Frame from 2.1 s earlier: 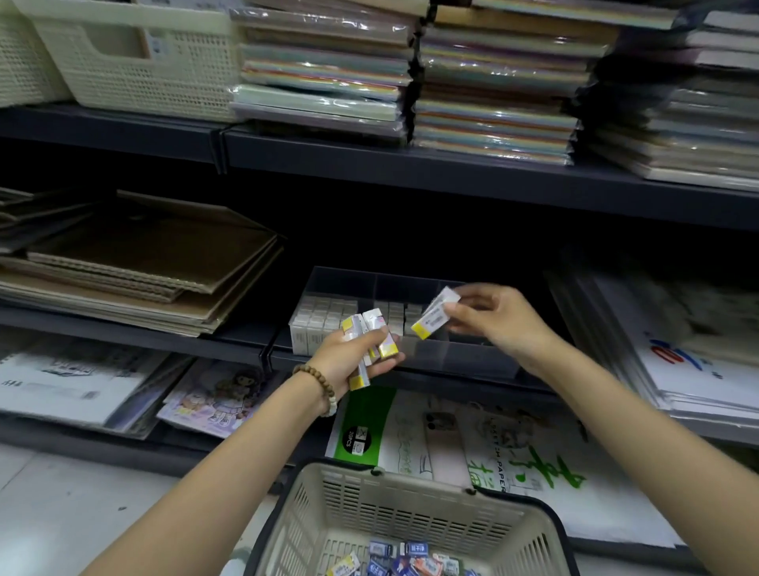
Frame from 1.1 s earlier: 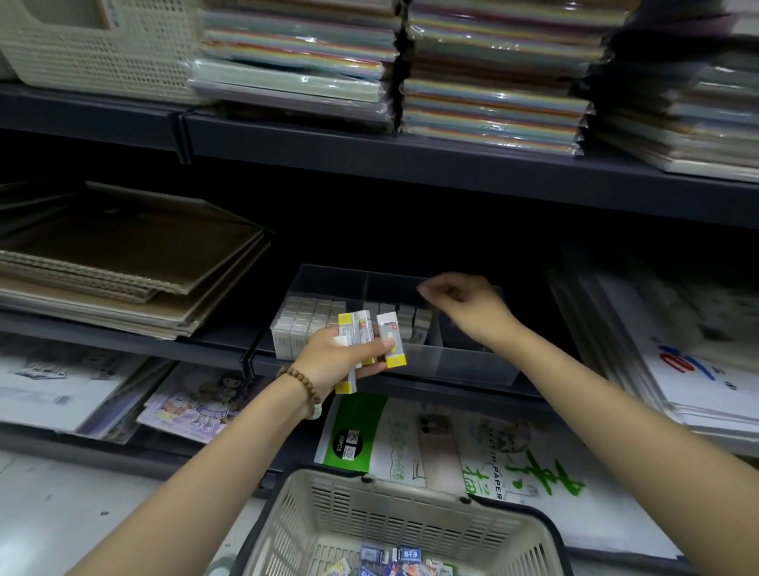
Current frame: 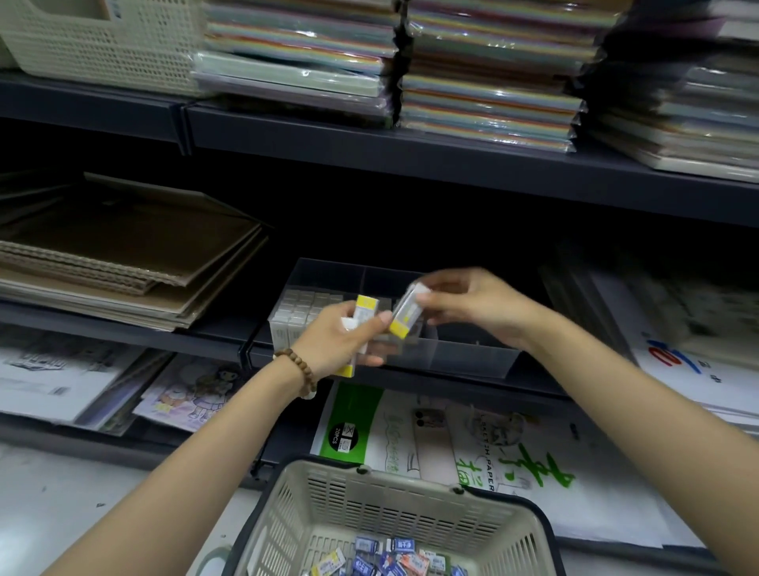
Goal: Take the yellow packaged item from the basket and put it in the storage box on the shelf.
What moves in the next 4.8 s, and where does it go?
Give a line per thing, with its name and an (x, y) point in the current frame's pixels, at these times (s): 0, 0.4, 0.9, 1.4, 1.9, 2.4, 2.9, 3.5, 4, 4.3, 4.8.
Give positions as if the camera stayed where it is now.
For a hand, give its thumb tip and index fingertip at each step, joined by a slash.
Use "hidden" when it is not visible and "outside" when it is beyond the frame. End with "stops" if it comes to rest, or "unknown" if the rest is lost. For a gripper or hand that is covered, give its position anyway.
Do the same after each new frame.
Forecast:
white eraser with yellow end: (408, 310) (410, 311) (401, 329) hidden hidden hidden hidden hidden hidden hidden hidden
white eraser with yellow end: (364, 314) (339, 321) (339, 323) (368, 332) (424, 313) (421, 334) (438, 305) (426, 311) (418, 328) (422, 344) (422, 344)
white eraser with yellow end: (346, 353) (325, 356) (327, 357) (343, 366) (345, 365) (375, 328) (423, 307) (420, 308) (417, 316) hidden hidden
left hand: (389, 314)/(390, 318) (361, 317)/(364, 322) (365, 317)/(364, 325) (376, 298)/(386, 329) (353, 302)/(370, 344) (380, 317)/(387, 307) (418, 318)/(419, 300) (404, 336)/(401, 296) (403, 336)/(400, 298) (401, 358)/(397, 313) outside/(365, 553)
right hand: (415, 298)/(410, 288) (413, 299)/(411, 286) (400, 318)/(409, 311) (383, 295)/(370, 311) (423, 296)/(412, 302) (417, 334)/(414, 318) (439, 305)/(433, 290) (425, 308)/(423, 285) (415, 323)/(416, 307) (433, 323)/(430, 307) outside

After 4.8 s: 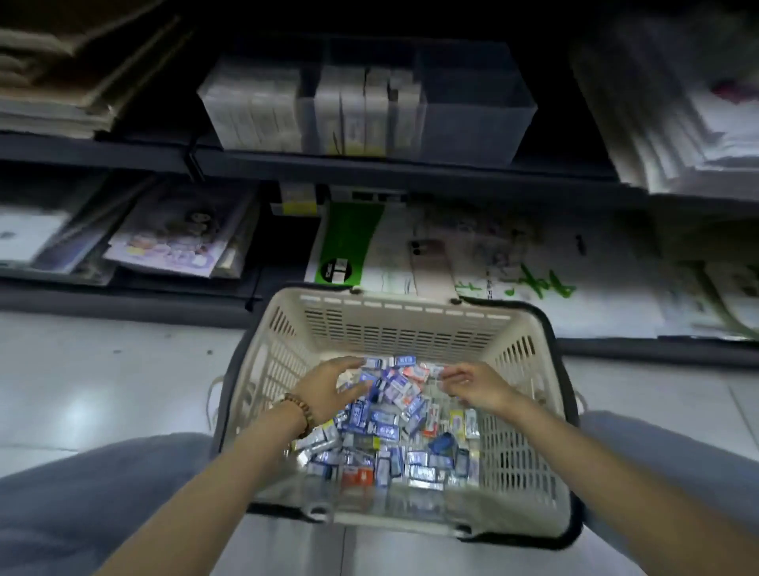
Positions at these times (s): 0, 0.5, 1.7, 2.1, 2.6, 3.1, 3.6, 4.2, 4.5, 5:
white eraser with yellow end: hidden hidden (305, 365) (285, 368) (287, 369) (297, 314) (330, 209) (358, 75) outside (381, 48)
white eraser with yellow end: hidden hidden hidden hidden (341, 387) (324, 318) (343, 218) (429, 62) (451, 47) (445, 55)
white eraser with yellow end: hidden hidden hidden hidden (361, 414) (381, 343) (359, 233) (438, 71) (459, 56) (452, 63)
left hand: (369, 380)/(363, 358) (369, 427)/(364, 414) (313, 364)/(313, 362) (288, 355)/(295, 358) (294, 355)/(299, 357) (310, 300)/(318, 308) (371, 233)/(367, 223) (385, 49)/(389, 73) (403, 18)/(350, 23) (411, 85)/(408, 69)
right hand: (438, 389)/(438, 379) (446, 444)/(462, 413) (350, 451)/(350, 433) (340, 441)/(338, 423) (350, 399)/(350, 395) (368, 321)/(363, 320) (357, 205)/(373, 204) (453, 31)/(436, 30) (468, 21)/(460, 18) (465, 30)/(455, 21)

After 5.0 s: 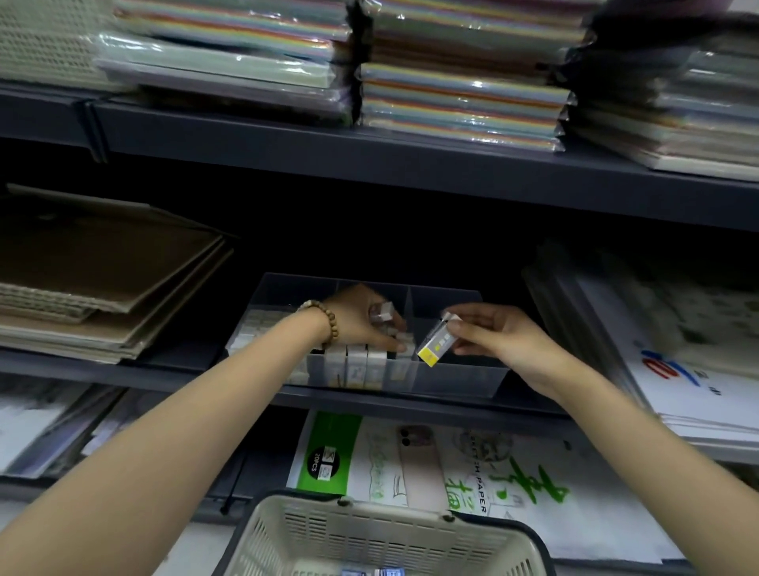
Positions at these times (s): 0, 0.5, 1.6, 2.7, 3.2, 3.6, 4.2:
white eraser with yellow end: (382, 314) (375, 315) (383, 325) (380, 319) (341, 317) (326, 314) (441, 313)
left hand: (406, 345)/(402, 326) (395, 337)/(372, 334) (385, 325)/(380, 313) (382, 330)/(371, 327) (345, 325)/(336, 326) (329, 323)/(326, 323) (387, 338)/(384, 304)
right hand: (448, 323)/(440, 312) (446, 319)/(437, 304) (425, 317)/(407, 305) (408, 311)/(403, 308) (403, 339)/(407, 323) (390, 333)/(406, 322) (453, 303)/(451, 296)

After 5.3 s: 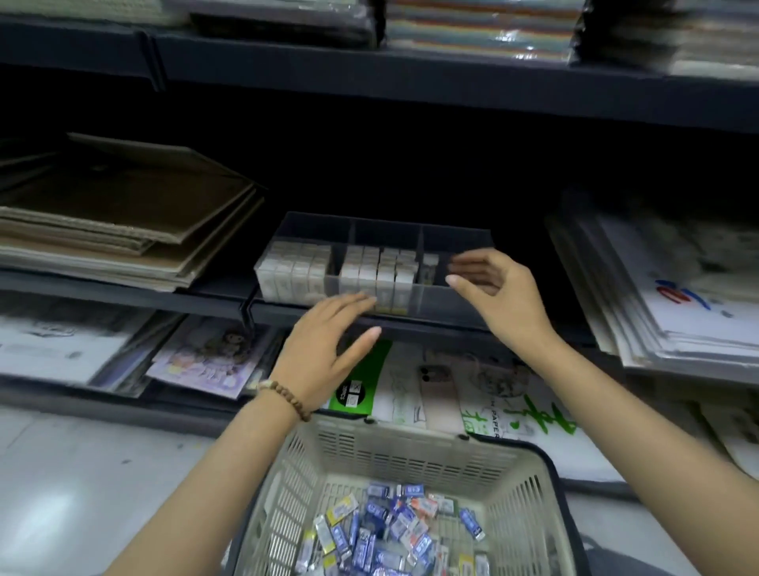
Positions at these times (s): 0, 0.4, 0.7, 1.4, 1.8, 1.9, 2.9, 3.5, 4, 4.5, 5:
white eraser with yellow end: hidden outside outside outside (307, 507) (287, 499) (214, 504) (212, 503) (262, 491) (244, 494) (225, 470)
white eraser with yellow end: hidden hidden hidden (334, 564) (344, 478) (334, 479) (231, 489) (231, 489) (277, 477) (267, 481) (245, 457)
white eraser with yellow end: hidden (304, 552) (304, 552) (304, 552) (304, 552) (304, 552) (299, 561) (307, 564) (319, 501) (282, 472) (259, 448)
white eraser with yellow end: hidden hidden hidden hidden hidden hidden hidden outside (289, 502) (263, 508) (245, 484)
left hand: (379, 328)/(376, 299) (274, 514)/(259, 474) (262, 533)/(247, 496) (267, 524)/(246, 491) (316, 515)/(311, 512) (301, 509)/(307, 499) (235, 488)/(242, 484) (238, 481)/(245, 465) (288, 467)/(298, 470) (282, 476)/(287, 472) (259, 457)/(266, 447)
right hand: (448, 279)/(453, 263) (364, 529)/(365, 512) outside/(327, 552) outside/(322, 569) (333, 490)/(326, 480) (337, 460)/(326, 459) (291, 572)/(301, 538) (308, 566)/(308, 552) (320, 482)/(311, 479) (338, 475)/(336, 475) (342, 516)/(349, 502)

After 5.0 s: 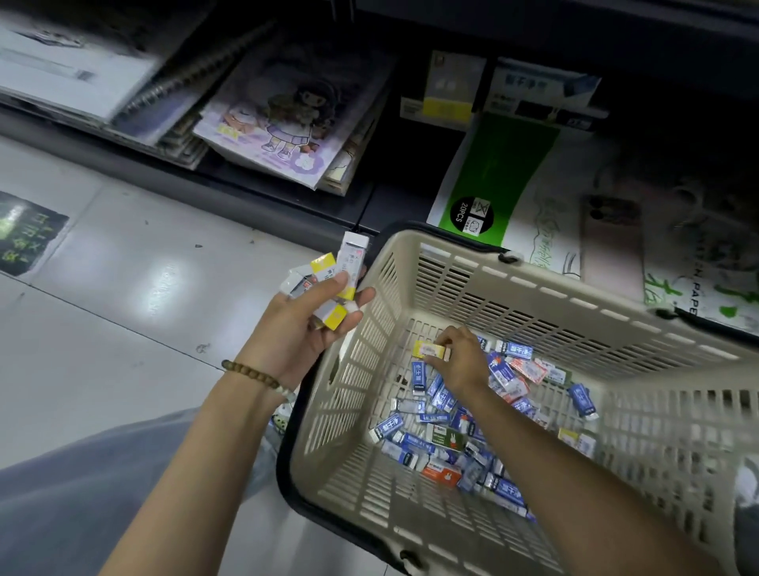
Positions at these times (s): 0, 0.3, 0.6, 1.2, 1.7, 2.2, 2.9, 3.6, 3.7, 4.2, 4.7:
white eraser with yellow end: (298, 285) (302, 298) (322, 316) (384, 355) (385, 356) (375, 367) (392, 375) (632, 136) outside hidden outside
white eraser with yellow end: (326, 272) (333, 289) (347, 309) (405, 352) (405, 353) (395, 364) (411, 371) (720, 130) outside hidden outside
white eraser with yellow end: (350, 264) (366, 276) (389, 293) (438, 350) (434, 352) (424, 362) (440, 370) hidden hidden hidden hidden
white eraser with yellow end: (325, 309) (330, 326) (344, 348) (393, 383) (392, 381) (382, 392) (398, 398) (623, 225) outside hidden outside
wide yellow packaged eraser: (431, 350) (434, 339) (484, 377) (542, 466) (542, 466) (542, 466) (542, 466) (542, 466) (542, 466) hidden hidden
white eraser with yellow end: hidden hidden hidden hidden hidden hidden (520, 490) hidden hidden hidden outside
left hand: (346, 277)/(356, 265) (359, 289)/(359, 281) (380, 305)/(373, 295) (437, 369)/(418, 348) (440, 373)/(402, 346) (425, 377)/(407, 359) (442, 390)/(424, 369) outside outside unknown
right hand: (426, 356)/(436, 344) (439, 334)/(435, 326) (479, 345)/(474, 339) (549, 428)/(554, 416) (534, 488)/(549, 501) (493, 492)/(482, 469) (501, 472)/(497, 470) unknown

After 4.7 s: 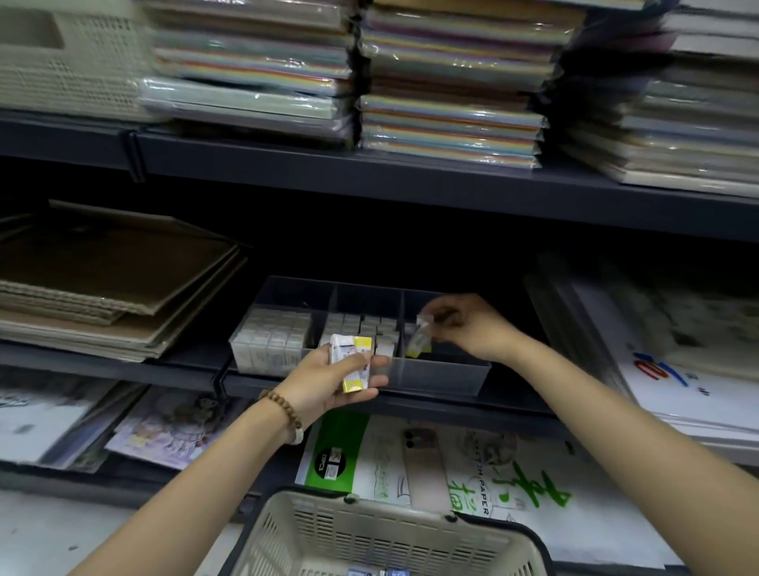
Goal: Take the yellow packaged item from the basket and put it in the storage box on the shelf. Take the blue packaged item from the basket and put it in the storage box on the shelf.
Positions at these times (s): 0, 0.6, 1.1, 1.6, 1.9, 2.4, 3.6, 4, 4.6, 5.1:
white eraser with yellow end: (343, 355) (354, 369) (368, 355) (372, 359) (389, 364) (381, 318) (387, 342) (386, 346) hidden hidden
white eraser with yellow end: (363, 354) (383, 371) (424, 355) (445, 367) (430, 361) (443, 325) (417, 348) (413, 355) stops
white eraser with yellow end: (351, 375) (364, 380) (382, 364) (394, 364) (413, 373) (435, 337) (415, 335) (412, 334) (412, 339) hidden
left hand: (371, 353)/(375, 350) (389, 372)/(384, 364) (397, 343)/(402, 351) (398, 354)/(404, 359) (414, 360)/(421, 365) (381, 309)/(388, 310) (410, 351)/(404, 324) (408, 360)/(399, 313) (395, 385)/(390, 338) outside
right hand: (423, 327)/(422, 315) (431, 338)/(426, 325) (430, 343)/(426, 341) (435, 370)/(437, 356) (421, 364)/(424, 336) (445, 317)/(437, 308) (421, 343)/(426, 344) (408, 347)/(421, 351) (428, 346)/(431, 329) outside

